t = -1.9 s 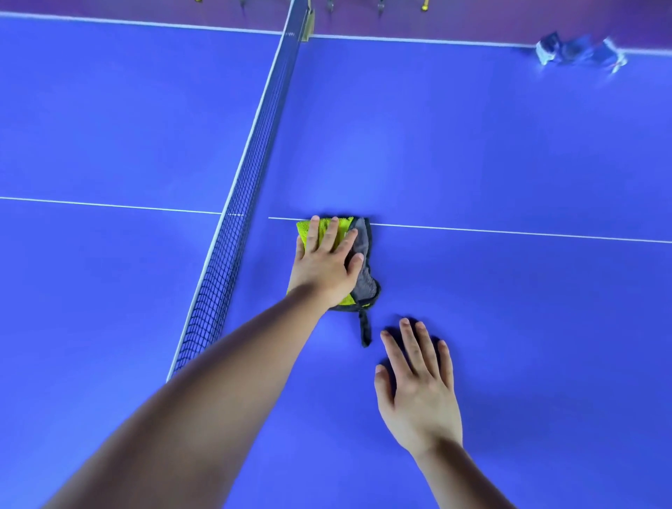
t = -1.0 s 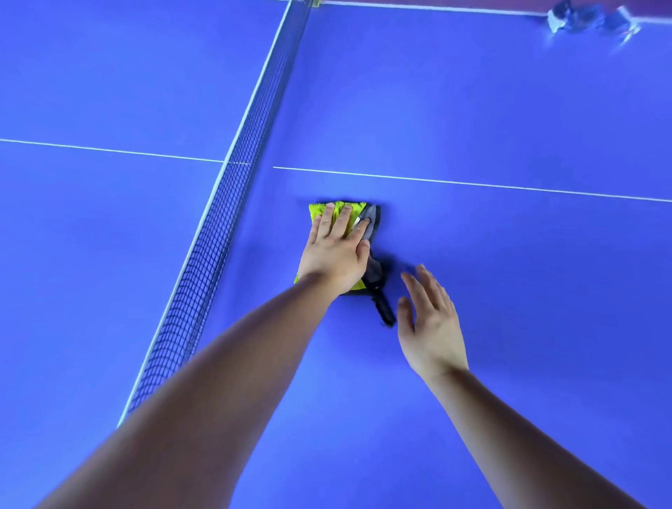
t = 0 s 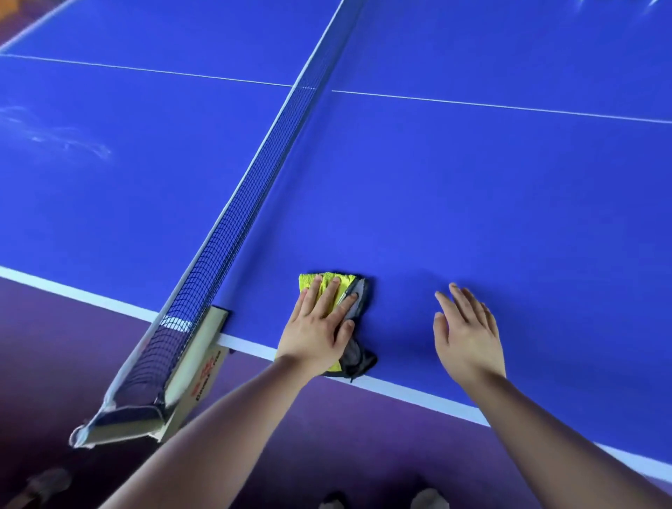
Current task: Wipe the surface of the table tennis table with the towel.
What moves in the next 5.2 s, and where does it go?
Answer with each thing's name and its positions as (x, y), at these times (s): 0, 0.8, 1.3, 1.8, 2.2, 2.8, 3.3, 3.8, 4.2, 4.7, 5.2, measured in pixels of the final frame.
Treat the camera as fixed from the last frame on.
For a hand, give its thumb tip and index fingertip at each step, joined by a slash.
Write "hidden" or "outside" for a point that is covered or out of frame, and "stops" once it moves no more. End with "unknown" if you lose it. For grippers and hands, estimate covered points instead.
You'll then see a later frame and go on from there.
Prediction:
yellow and grey towel: (330, 325) (391, 323) (406, 251) (419, 179) (424, 139) (433, 120) (472, 127) (466, 183) (465, 247) (457, 344) (490, 394)
left hand: (348, 318)/(350, 291) (416, 318)/(419, 290) (429, 243)/(430, 222) (437, 172)/(438, 156) (440, 135)/(443, 123) (452, 116)/(454, 107) (490, 122)/(492, 111) (483, 179)/(486, 167) (485, 244)/(485, 228) (480, 344)/(483, 320) (522, 402)/(519, 370)
right hand: (444, 317)/(443, 299) (507, 322)/(505, 302) (519, 239)/(517, 225) (528, 176)/(531, 164) (530, 172)/(531, 163) (530, 172)/(531, 164) (530, 171)/(530, 164) (534, 167)/(531, 165) (545, 222)/(541, 231) (572, 300)/(566, 287) (629, 337)/(620, 322)

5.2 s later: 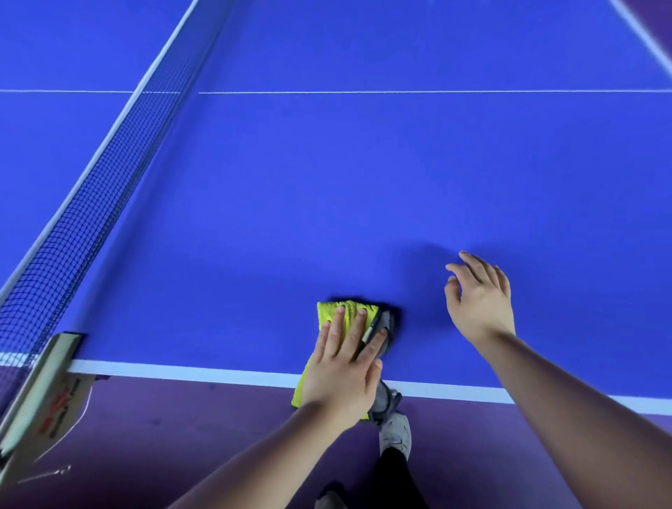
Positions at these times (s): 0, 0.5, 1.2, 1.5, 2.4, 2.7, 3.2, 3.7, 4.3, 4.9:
yellow and grey towel: (349, 360) (382, 310) (385, 180) (382, 152) (388, 110) (435, 111) (430, 126) (445, 190) (467, 306) (517, 376)
left hand: (374, 361)/(375, 332) (404, 303)/(406, 279) (403, 170)/(405, 155) (398, 142)/(400, 129) (405, 103)/(406, 96) (453, 100)/(450, 96) (445, 120)/(444, 113) (463, 182)/(459, 167) (487, 301)/(484, 279) (547, 377)/(541, 347)
right hand: (459, 282)/(455, 271) (470, 270)/(466, 260) (481, 159)/(478, 152) (487, 140)/(484, 138) (485, 139)/(484, 139) (485, 138)/(484, 138) (485, 137)/(482, 137) (513, 155)/(507, 162) (551, 238)/(538, 234) (620, 291)/(602, 283)

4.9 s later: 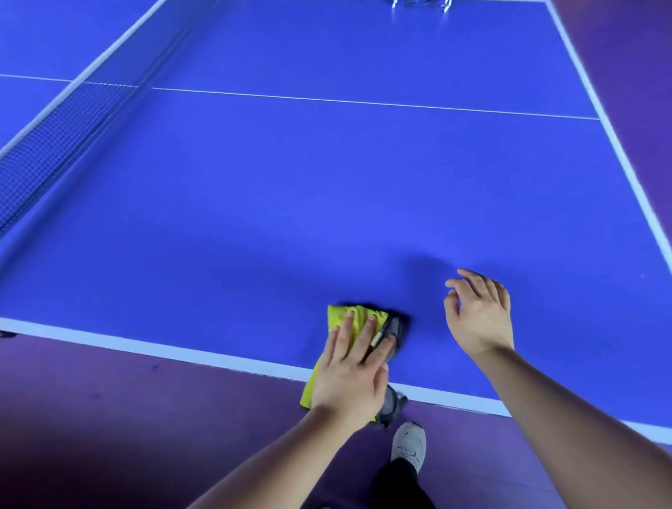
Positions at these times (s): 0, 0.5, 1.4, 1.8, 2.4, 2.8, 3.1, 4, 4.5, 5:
yellow and grey towel: (357, 364) (389, 309) (392, 162) (392, 129) (425, 126) (428, 129) (430, 157) (448, 326) (468, 369) (492, 318)
left hand: (381, 367)/(387, 340) (411, 302)/(412, 281) (408, 154)/(411, 143) (407, 123)/(410, 112) (442, 119)/(442, 114) (445, 124)/(444, 119) (448, 153)/(449, 143) (470, 325)/(472, 301) (495, 372)/(494, 344) (520, 315)/(516, 292)
right hand: (459, 294)/(453, 287) (481, 272)/(475, 264) (477, 158)/(475, 154) (476, 158)/(473, 155) (475, 157)/(473, 155) (476, 156)/(473, 154) (480, 156)/(474, 155) (533, 260)/(527, 247) (603, 299)/(584, 287) (593, 279)/(578, 270)

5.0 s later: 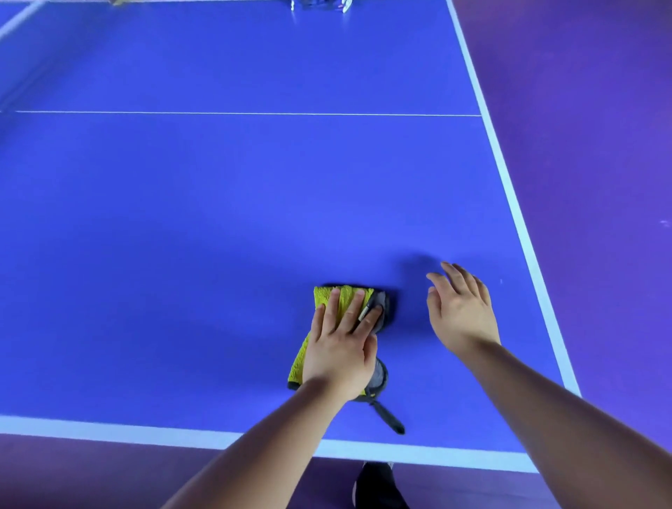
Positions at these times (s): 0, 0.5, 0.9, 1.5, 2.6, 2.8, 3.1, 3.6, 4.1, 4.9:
yellow and grey towel: (343, 341) (352, 228) (354, 159) (357, 135) (399, 193) (405, 231) (412, 312) (436, 398) (477, 370) (465, 184)
left hand: (368, 336)/(372, 310) (372, 220)/(376, 205) (370, 153)/(373, 142) (374, 128)/(375, 117) (418, 189)/(417, 175) (423, 227)/(423, 211) (434, 310)/(434, 286) (464, 400)/(459, 362) (507, 364)/(497, 333) (484, 173)/(474, 162)
right hand: (437, 291)/(435, 280) (442, 209)/(440, 205) (449, 170)/(448, 165) (449, 169)/(449, 167) (456, 166)/(449, 164) (469, 186)/(462, 179) (495, 246)/(490, 233) (537, 295)/(532, 279) (552, 285)/(539, 274) (527, 173)/(518, 170)

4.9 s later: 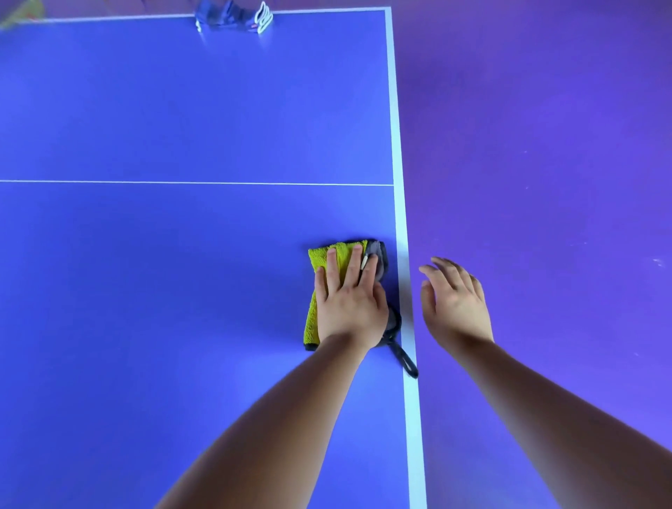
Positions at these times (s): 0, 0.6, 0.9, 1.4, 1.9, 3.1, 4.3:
yellow and grey towel: (351, 295) (357, 222) (354, 221) (376, 217) (383, 342) outside hidden
left hand: (373, 285)/(368, 260) (375, 209)/(374, 189) (297, 212)/(308, 196) (276, 234)/(290, 225) (273, 339)/(290, 325) unknown
right hand: (432, 285)/(427, 273) (415, 224)/(412, 216) (324, 199)/(331, 185) (352, 207)/(351, 191) (357, 328)/(358, 299) outside unknown

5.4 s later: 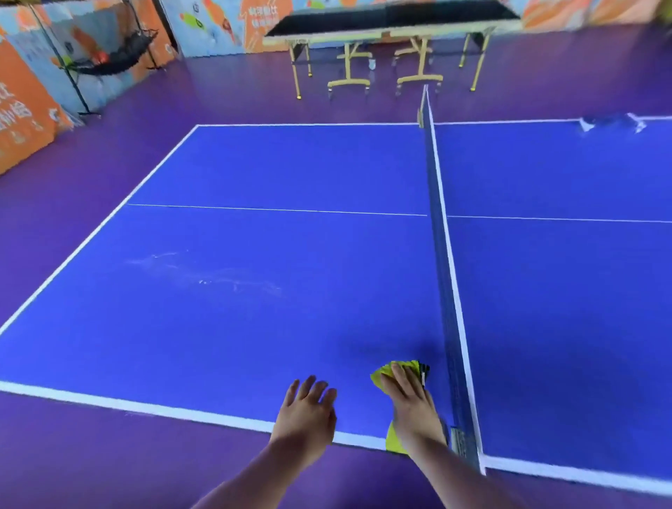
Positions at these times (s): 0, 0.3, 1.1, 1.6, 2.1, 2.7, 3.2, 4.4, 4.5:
yellow and grey towel: (407, 406) (421, 427) (420, 357) (421, 277) (422, 237) (419, 235) (355, 231) (282, 228) (269, 226)
left hand: (326, 421)/(329, 420) (350, 422)/(356, 410) (359, 347)/(365, 334) (361, 270)/(363, 262) (362, 265)/(363, 256) (360, 263)/(362, 257) (271, 241)/(275, 237) (219, 236)/(226, 233) (204, 232)/(212, 227)
right hand: (406, 430)/(379, 384) (410, 442)/(399, 402) (409, 347)/(406, 328) (411, 270)/(409, 259) (414, 231)/(412, 222) (409, 228)/(410, 219) (345, 225)/(349, 215) (274, 223)/(280, 213) (260, 222)/(266, 212)

